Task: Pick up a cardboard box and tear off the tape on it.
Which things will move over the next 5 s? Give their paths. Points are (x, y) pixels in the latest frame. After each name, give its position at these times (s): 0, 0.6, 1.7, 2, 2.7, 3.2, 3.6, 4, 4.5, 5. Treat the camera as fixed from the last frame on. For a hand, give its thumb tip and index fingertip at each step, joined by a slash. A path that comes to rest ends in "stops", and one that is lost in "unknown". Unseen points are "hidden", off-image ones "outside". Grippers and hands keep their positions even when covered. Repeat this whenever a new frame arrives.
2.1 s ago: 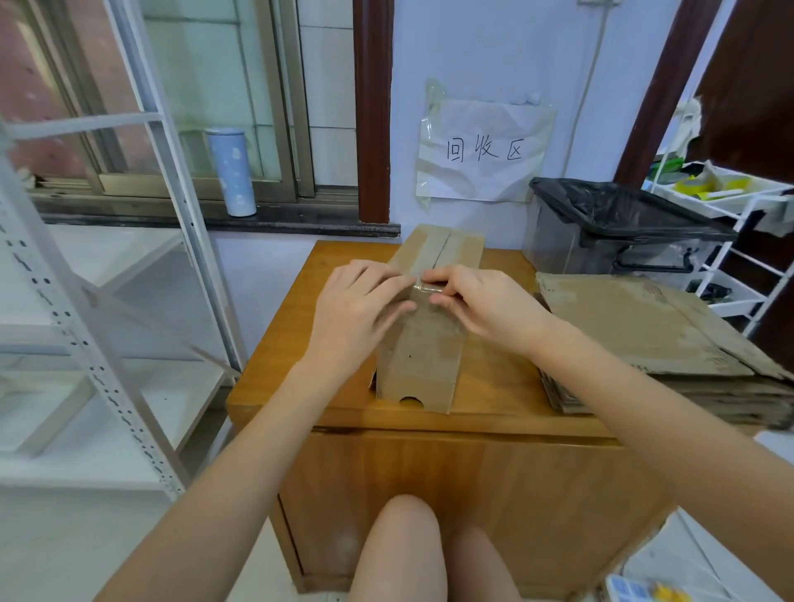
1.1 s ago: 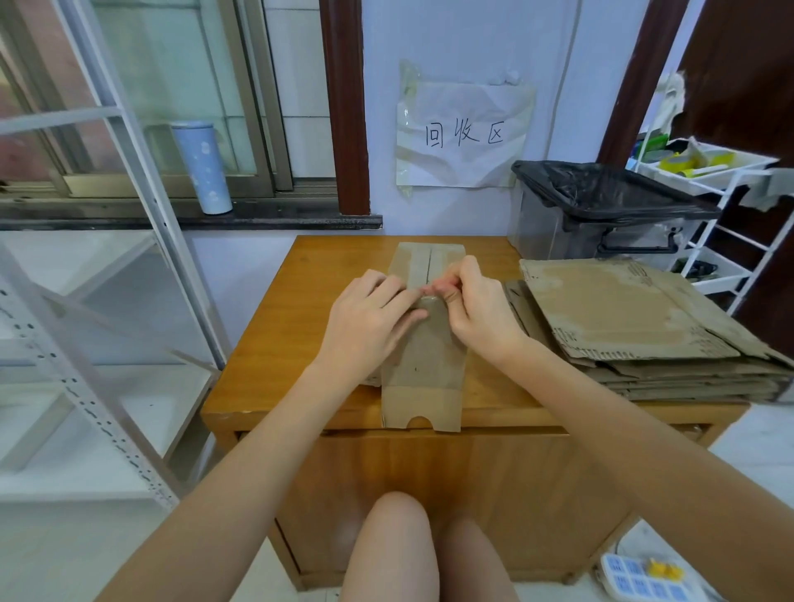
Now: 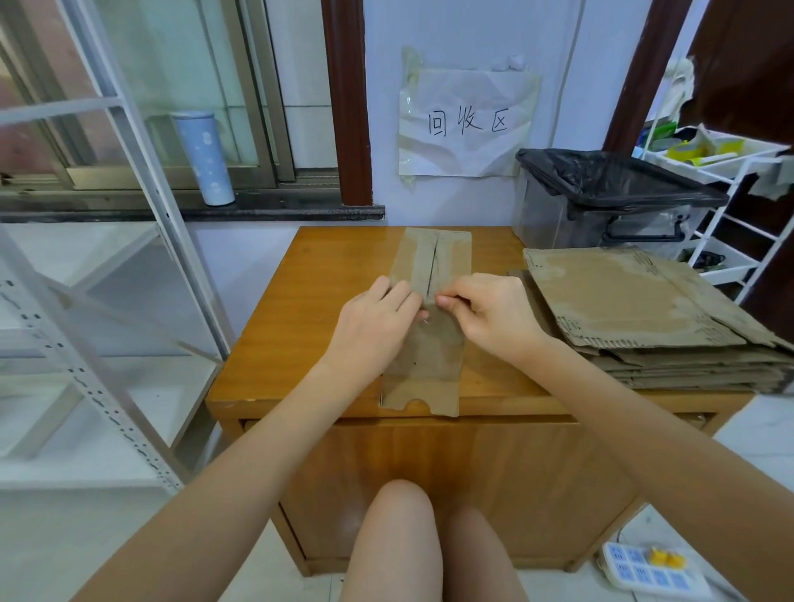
strip of clear packing tape: (431, 304) (428, 294) (439, 293) (438, 292) (428, 291) (412, 291) (388, 281) (405, 261) (414, 294) (411, 276)
left hand: (427, 300)/(407, 306) (423, 278)/(405, 283) (415, 330)/(415, 297) (412, 326)/(415, 292) (412, 324)/(395, 284) (392, 319)/(390, 273) (350, 290)/(349, 289) (389, 233)/(404, 223) (407, 247)/(416, 236) (389, 241)/(411, 247)
right hand: (439, 294)/(438, 299) (435, 301)/(450, 283) (480, 293)/(464, 287) (471, 288)/(465, 287) (470, 285)/(472, 293) (457, 280)/(464, 288) (449, 281)/(440, 286) (445, 281)/(450, 290) (418, 325)/(433, 275) (417, 272)/(430, 287)

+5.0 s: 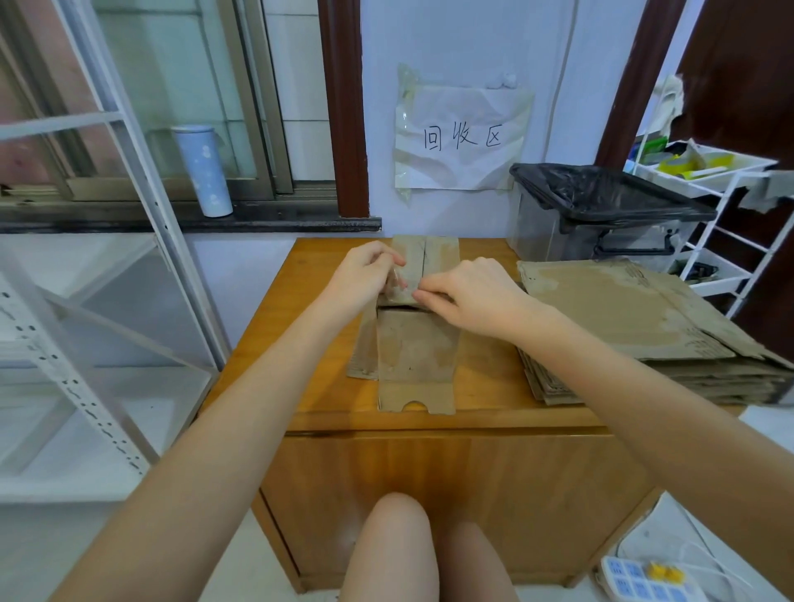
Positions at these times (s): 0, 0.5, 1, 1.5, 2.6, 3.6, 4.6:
small brown cardboard box: (417, 325) (418, 326) (422, 326) (424, 326) (427, 330) stops
strip of clear packing tape: (404, 289) (413, 284) (444, 292) (447, 284) (416, 278) (425, 273) (444, 267)
left hand: (384, 254)/(405, 261) (402, 279)/(411, 267) (432, 275)/(425, 276) (427, 272)/(418, 271) (417, 256)/(429, 263) (431, 284)/(423, 271) (442, 287)/(410, 261)
right hand: (411, 285)/(424, 300) (422, 264)/(437, 291) (449, 315)/(462, 277) (475, 273)/(461, 275) (418, 274)/(435, 270) (432, 269)/(430, 271) (449, 268)/(436, 253)

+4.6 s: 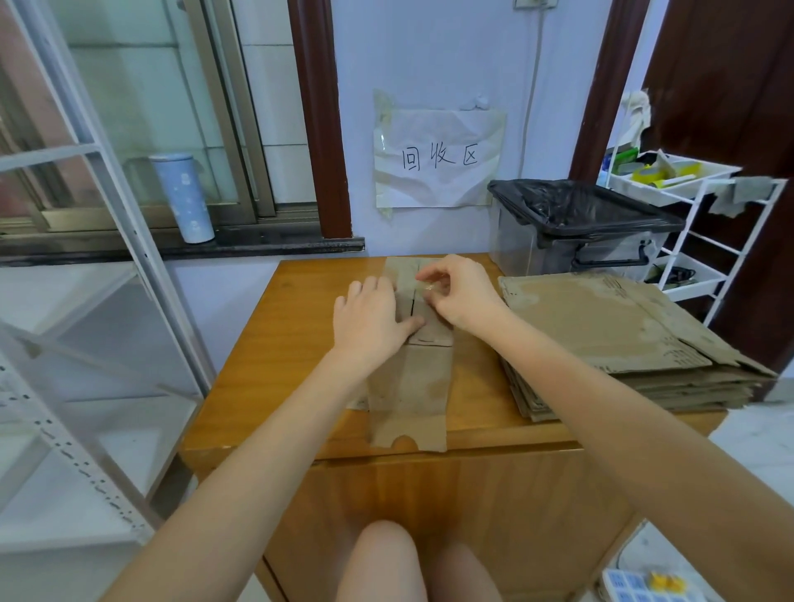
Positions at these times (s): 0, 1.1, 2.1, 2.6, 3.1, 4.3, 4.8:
small brown cardboard box: (413, 354) (394, 352) (372, 351) (369, 350) (379, 350) (381, 354) (382, 357)
strip of clear packing tape: (424, 288) (413, 283) (437, 269) (441, 284) (437, 284) (435, 304) (451, 304)
left hand: (423, 309)/(390, 283) (351, 321)/(377, 316) (363, 298)/(357, 299) (365, 293)/(355, 299) (392, 294)/(370, 304) (393, 301)/(383, 299) (395, 301)/(386, 299)
right hand: (429, 289)/(416, 274) (407, 265)/(409, 270) (444, 276)/(449, 258) (436, 274)/(430, 280) (434, 291)/(449, 287) (412, 293)/(426, 292) (428, 298)/(435, 292)

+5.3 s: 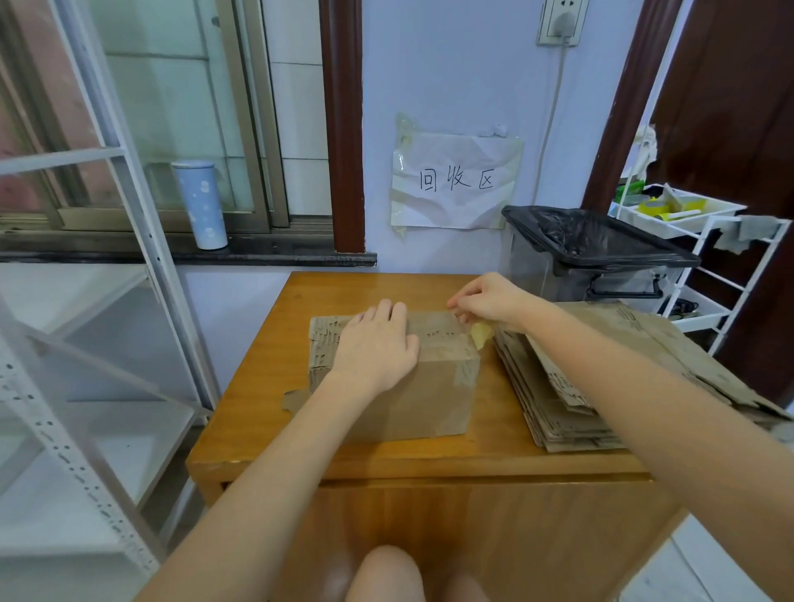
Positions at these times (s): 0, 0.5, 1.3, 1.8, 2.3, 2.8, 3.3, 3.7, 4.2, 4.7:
strip of clear packing tape: (479, 331) (488, 344) (491, 333) (482, 338) (480, 335) (502, 351) (487, 353) (484, 353) (496, 362) (505, 364)
right hand: (460, 307)/(449, 312) (484, 331)/(475, 333) (480, 341)/(481, 318) (484, 327)/(477, 344) (474, 349)/(471, 348) (504, 350)/(496, 356) (469, 375)/(470, 343) (488, 361)/(476, 353) (503, 354)/(494, 333) (516, 347)/(503, 355)

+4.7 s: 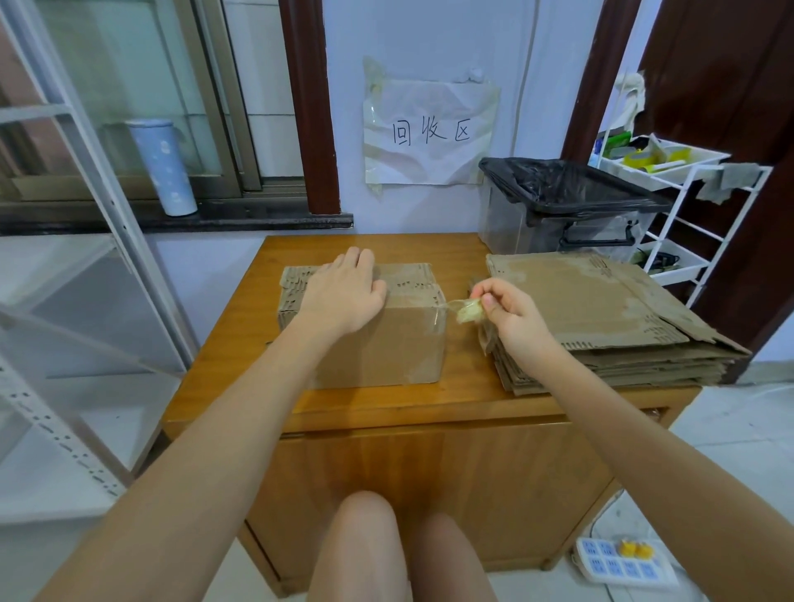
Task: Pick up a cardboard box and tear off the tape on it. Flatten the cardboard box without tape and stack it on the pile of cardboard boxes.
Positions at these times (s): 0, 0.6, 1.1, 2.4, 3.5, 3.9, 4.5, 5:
small brown cardboard box: (365, 326) (364, 324) (365, 324) (410, 274) (426, 256) (413, 265) (355, 305) (346, 307)
strip of clear packing tape: (469, 310) (444, 305) (478, 293) (551, 170) (555, 200) (555, 200) hidden hidden
left hand: (380, 271)/(370, 268) (381, 269)/(368, 266) (380, 270)/(368, 267) (441, 236)/(408, 220) (455, 220)/(426, 222) (443, 228)/(414, 231) (362, 262)/(366, 249) (279, 245)/(279, 261)
right hand: (483, 295)/(468, 302) (426, 308)/(448, 292) (483, 291)/(474, 278) (558, 166)/(556, 162) (577, 180)/(569, 185) (548, 148)/(542, 155) (409, 242)/(405, 242) (407, 232)/(408, 246)

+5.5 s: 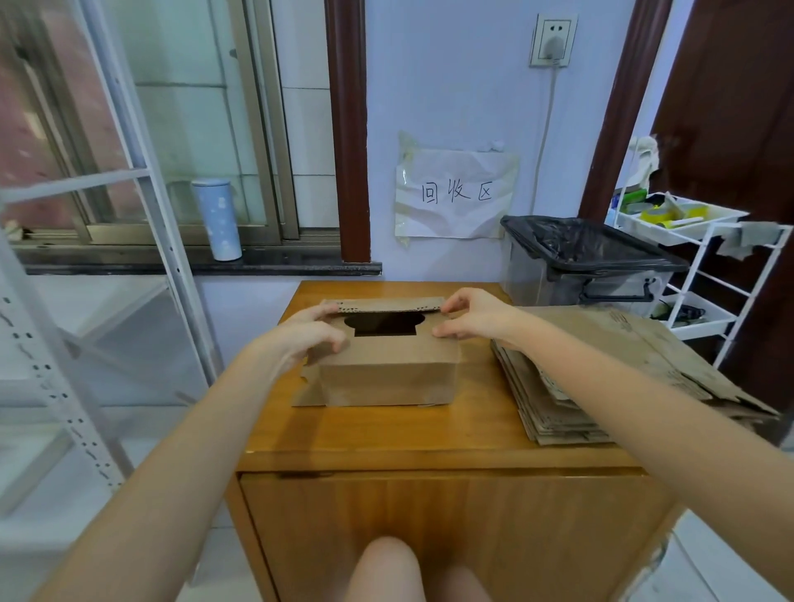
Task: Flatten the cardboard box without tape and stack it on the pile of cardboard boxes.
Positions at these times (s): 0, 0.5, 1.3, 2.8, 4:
small brown cardboard box: (385, 354) (381, 351) (392, 345) (398, 321) (379, 398)
left hand: (337, 349)/(346, 307) (342, 360)/(346, 291) (348, 345)/(361, 326) (349, 323)/(336, 309) (311, 371)/(294, 398)
right hand: (432, 330)/(440, 310) (425, 294)/(442, 288) (441, 282)/(453, 299) (490, 253)/(455, 290) (427, 381)/(461, 373)

